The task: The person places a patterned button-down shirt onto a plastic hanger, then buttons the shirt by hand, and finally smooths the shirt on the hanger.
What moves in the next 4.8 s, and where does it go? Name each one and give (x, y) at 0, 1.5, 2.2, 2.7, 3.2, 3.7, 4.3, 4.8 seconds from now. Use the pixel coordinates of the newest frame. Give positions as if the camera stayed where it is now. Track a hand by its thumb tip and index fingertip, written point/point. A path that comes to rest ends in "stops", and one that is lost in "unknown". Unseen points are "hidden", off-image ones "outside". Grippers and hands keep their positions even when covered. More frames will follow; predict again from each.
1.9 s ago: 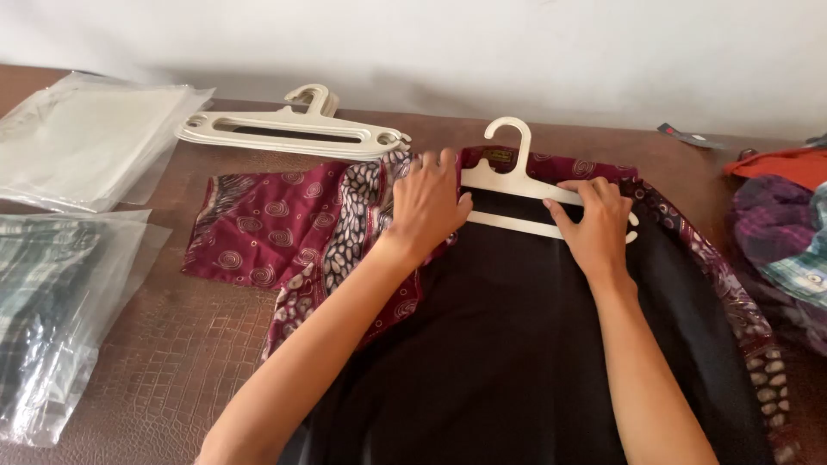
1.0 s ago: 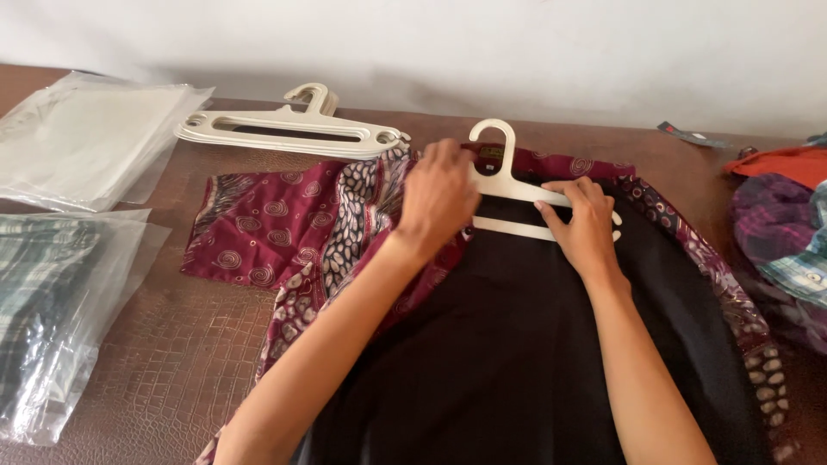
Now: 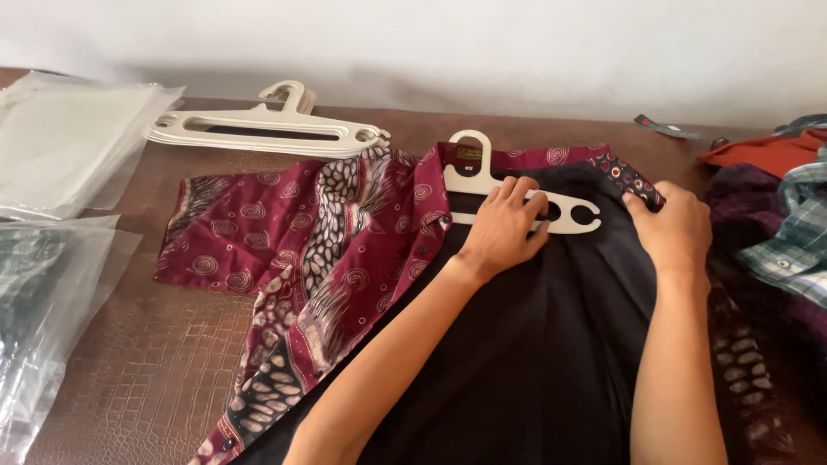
white plastic hanger: (482, 185) (461, 173) (454, 178) (455, 178) (449, 175) (464, 163) (452, 162) (452, 162)
maroon patterned button-down shirt: (491, 313) (469, 307) (461, 308) stops
left hand: (550, 226)/(545, 206) (495, 218)/(501, 208) (455, 210)/(430, 177) (435, 201)/(421, 158) (424, 191)/(412, 165) (416, 189)/(394, 171) (433, 201)/(420, 206) (442, 212)/(434, 207)
right hand: (626, 195)/(646, 199) (505, 232)/(514, 208) (462, 258)/(469, 235) (480, 154)/(488, 153) (446, 167)/(471, 181) (467, 148)/(482, 155) (468, 243)/(487, 241) (459, 211)/(460, 213)

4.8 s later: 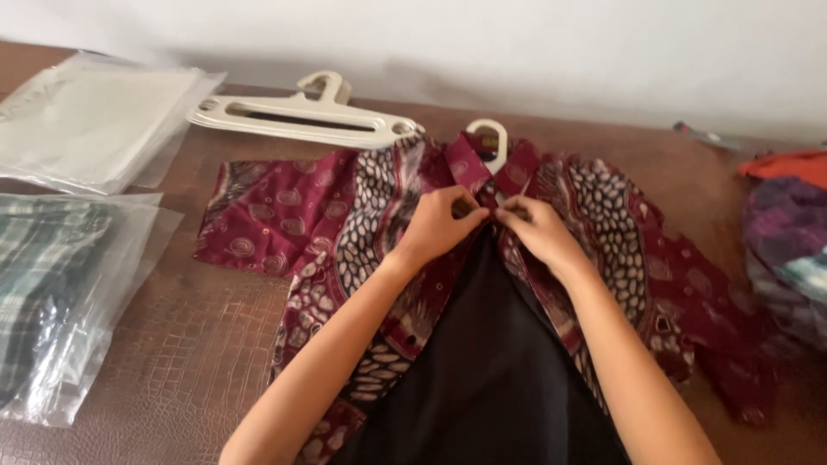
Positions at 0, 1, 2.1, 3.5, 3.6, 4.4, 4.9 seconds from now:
left hand: (482, 214)/(473, 208) (478, 205)/(465, 206) (488, 205)/(473, 207) (486, 192)/(476, 183) (484, 192)/(476, 184) (472, 183)/(468, 179) (478, 184)/(471, 181)
right hand: (496, 214)/(495, 217) (507, 222)/(500, 220) (508, 212)/(512, 214) (495, 193)/(492, 177) stops

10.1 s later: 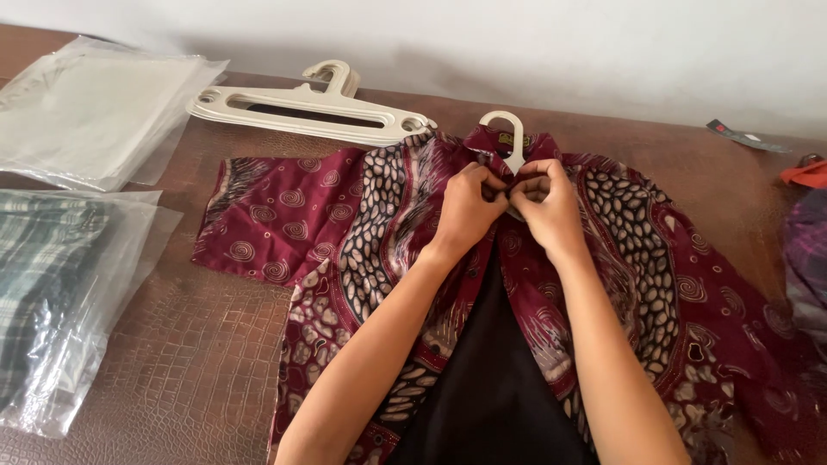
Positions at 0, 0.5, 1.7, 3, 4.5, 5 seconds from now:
left hand: (503, 195)/(496, 186) (502, 188)/(495, 183) (502, 186)/(496, 183) (500, 186)/(495, 183) (509, 234)/(500, 224) (511, 228)/(502, 221)
right hand: (513, 193)/(524, 173) (509, 195)/(519, 174) (506, 198)/(513, 180) (507, 228)/(520, 232) (528, 223)/(532, 212) (527, 230)/(532, 224)

